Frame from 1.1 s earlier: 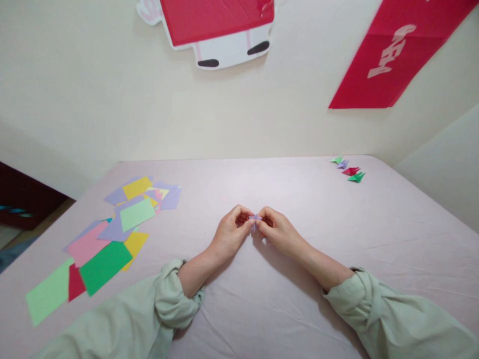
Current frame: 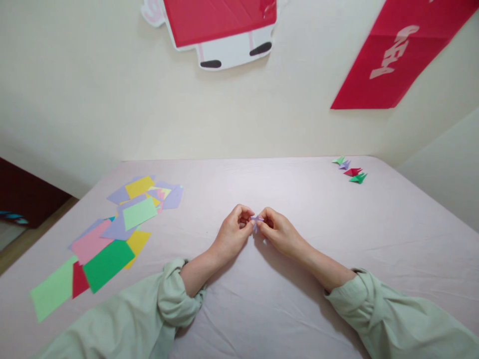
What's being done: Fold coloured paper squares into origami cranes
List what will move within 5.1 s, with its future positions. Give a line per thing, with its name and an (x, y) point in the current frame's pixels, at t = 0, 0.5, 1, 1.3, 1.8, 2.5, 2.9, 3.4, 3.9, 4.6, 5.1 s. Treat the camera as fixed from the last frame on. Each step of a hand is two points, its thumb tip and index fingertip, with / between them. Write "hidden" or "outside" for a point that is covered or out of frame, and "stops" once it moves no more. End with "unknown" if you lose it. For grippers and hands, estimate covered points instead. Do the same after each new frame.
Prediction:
right hand: (257, 222)/(261, 226) (259, 219)/(260, 227) (261, 216)/(262, 222) (261, 216)/(257, 215) (260, 220)/(258, 219) (263, 222)/(258, 216) (269, 224)/(260, 219) (263, 220)/(261, 223) stops

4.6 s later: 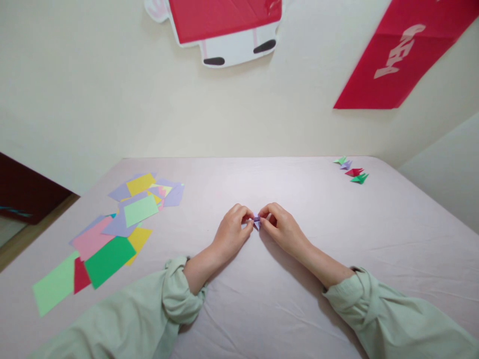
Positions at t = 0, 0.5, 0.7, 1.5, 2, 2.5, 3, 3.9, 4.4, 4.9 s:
purple origami crane: (257, 221) (256, 220) (255, 221) (255, 221) (254, 220) (283, 200) (372, 186) (370, 182) (370, 182) (365, 186)
right hand: (263, 220)/(260, 221) (264, 218)/(261, 220) (269, 218)/(262, 216) (267, 220)/(261, 221) (261, 220)/(259, 219) (288, 200)/(287, 203) (376, 184)/(376, 188) (374, 184)/(371, 187) (375, 183)/(370, 187) (399, 176)/(386, 186)

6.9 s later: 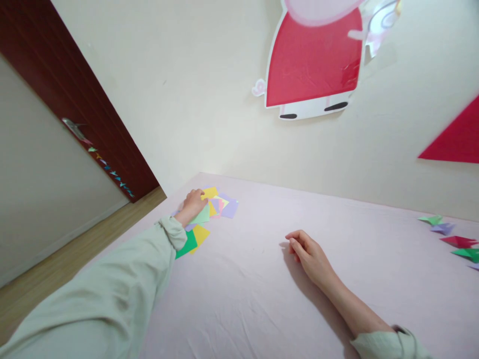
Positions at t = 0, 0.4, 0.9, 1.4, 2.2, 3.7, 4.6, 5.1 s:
yellow paper square: (210, 192) (209, 194) (202, 181) (289, 214) (290, 228) (295, 234) stops
left hand: (206, 200)/(204, 195) (206, 196)/(198, 191) (202, 182)/(201, 182) (280, 214)/(274, 219) (286, 231)/(290, 231) (293, 235)/(292, 238) (291, 234)/(290, 237) (290, 235)/(293, 228)
right hand: (290, 240)/(287, 241) (290, 239)/(286, 241) (290, 239)/(286, 242) (311, 231)/(310, 215) (300, 235)/(295, 234) (301, 234)/(305, 238) stops

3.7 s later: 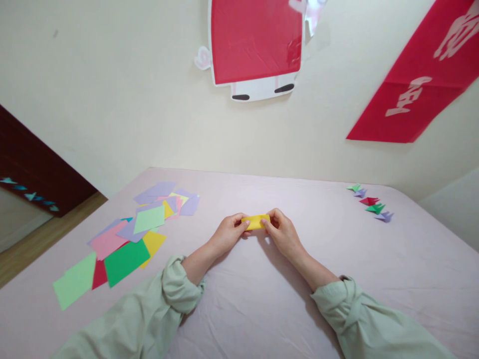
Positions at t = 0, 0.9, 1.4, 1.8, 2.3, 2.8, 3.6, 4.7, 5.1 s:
yellow paper square: (257, 221) (256, 221) (255, 221) (256, 223) (256, 234) stops
left hand: (255, 222)/(254, 225) (253, 222)/(253, 224) (252, 223)/(255, 215) (248, 223)/(256, 216) (249, 230)/(258, 229) (249, 232)/(255, 232) (264, 270)/(260, 243) stops
right hand: (262, 219)/(266, 223) (263, 218)/(265, 223) (263, 219)/(265, 225) (263, 220)/(266, 226) (264, 229)/(267, 234) stops

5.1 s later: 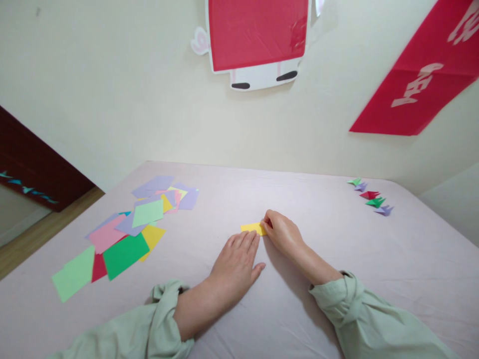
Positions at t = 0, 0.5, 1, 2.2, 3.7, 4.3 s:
left hand: (263, 262)/(260, 237) (263, 262)/(259, 237) (252, 262)/(250, 241) (249, 242)/(253, 241) (253, 230)/(250, 235) (253, 228)/(252, 238)
right hand: (266, 222)/(265, 226) (267, 243)/(259, 239) (273, 243)/(267, 240) (266, 234)/(261, 235) (259, 228)/(260, 238) (259, 228)/(262, 236)

